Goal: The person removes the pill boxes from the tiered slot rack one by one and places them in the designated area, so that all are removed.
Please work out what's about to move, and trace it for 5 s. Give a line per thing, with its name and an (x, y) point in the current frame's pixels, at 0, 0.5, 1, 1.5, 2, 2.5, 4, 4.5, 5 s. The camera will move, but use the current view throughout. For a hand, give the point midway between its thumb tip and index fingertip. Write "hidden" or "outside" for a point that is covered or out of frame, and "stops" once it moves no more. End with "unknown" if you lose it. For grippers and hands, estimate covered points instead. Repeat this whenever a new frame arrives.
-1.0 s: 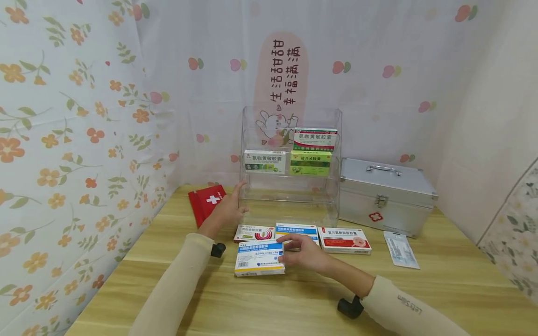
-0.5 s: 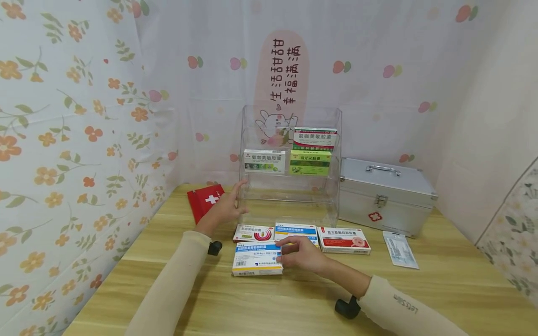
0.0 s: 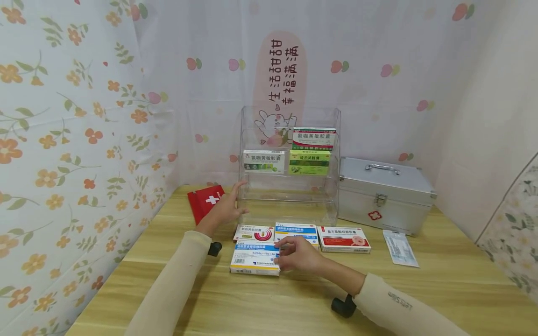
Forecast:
right hand: (276, 257) (271, 256) (268, 256) (269, 257) (270, 255) (281, 247) (316, 193) (320, 180) (321, 169)

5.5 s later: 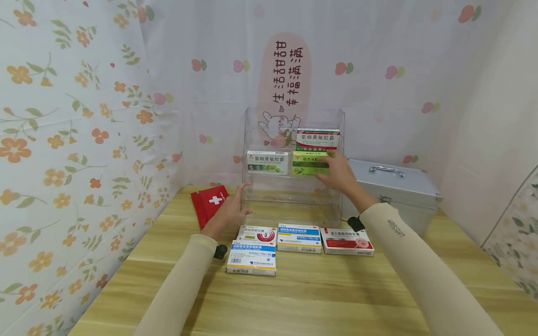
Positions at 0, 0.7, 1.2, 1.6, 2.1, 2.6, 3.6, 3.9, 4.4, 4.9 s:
lime green pill box: (312, 163) (313, 164) (311, 164) (312, 161) (314, 154) (315, 154) (316, 174) (314, 180) (311, 193) (311, 204)
right hand: (321, 168) (324, 166) (325, 166) (327, 161) (329, 154) (331, 153) (332, 175) (331, 181) (330, 195) (332, 204)

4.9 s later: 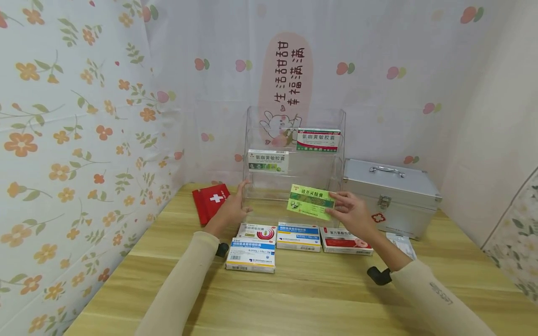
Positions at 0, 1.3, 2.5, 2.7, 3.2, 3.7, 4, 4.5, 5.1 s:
lime green pill box: (310, 203) (308, 234) (306, 258) (304, 259) (301, 259) stops
right hand: (331, 203) (330, 228) (327, 248) (326, 251) (323, 255) (321, 256) (325, 252) (323, 227) (314, 205)

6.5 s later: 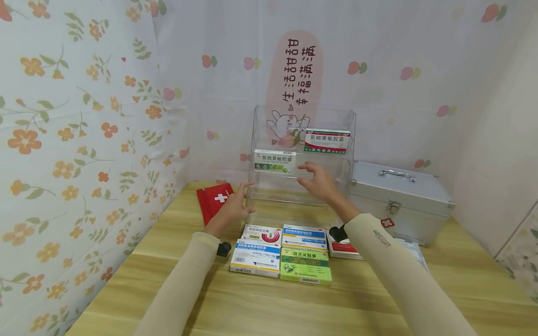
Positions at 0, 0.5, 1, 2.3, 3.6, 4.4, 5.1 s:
white pill box with green pictures: (275, 162) (275, 162) (275, 162) (285, 157) (300, 184) (311, 211) (328, 235)
right hand: (300, 174) (293, 169) (291, 168) (303, 159) (321, 184) (332, 210) (351, 234)

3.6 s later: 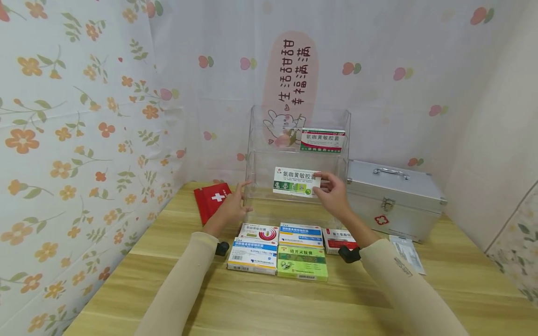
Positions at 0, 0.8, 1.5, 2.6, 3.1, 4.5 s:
white pill box with green pictures: (297, 182) (307, 209) (324, 232) (359, 261) (357, 269) (355, 270)
right hand: (317, 182) (328, 207) (347, 231) (383, 256) stops

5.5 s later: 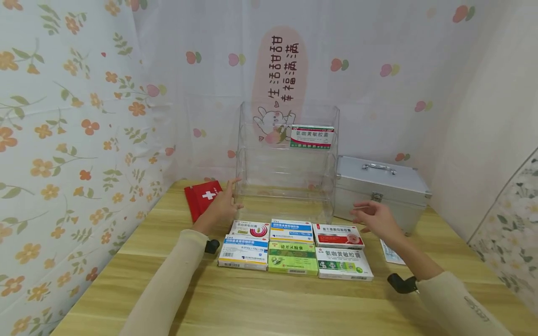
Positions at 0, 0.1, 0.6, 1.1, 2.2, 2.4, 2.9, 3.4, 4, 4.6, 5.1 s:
white pill box with red and green bands: (312, 137) (312, 137) (312, 137) (312, 137) (311, 137) (311, 136) (307, 137) (304, 137) (302, 135) (305, 125) (309, 131)
right hand: (358, 209) (354, 201) (340, 175) (338, 156) (323, 138) (322, 138) (319, 139) (317, 140) (317, 140) (320, 129) (326, 130)

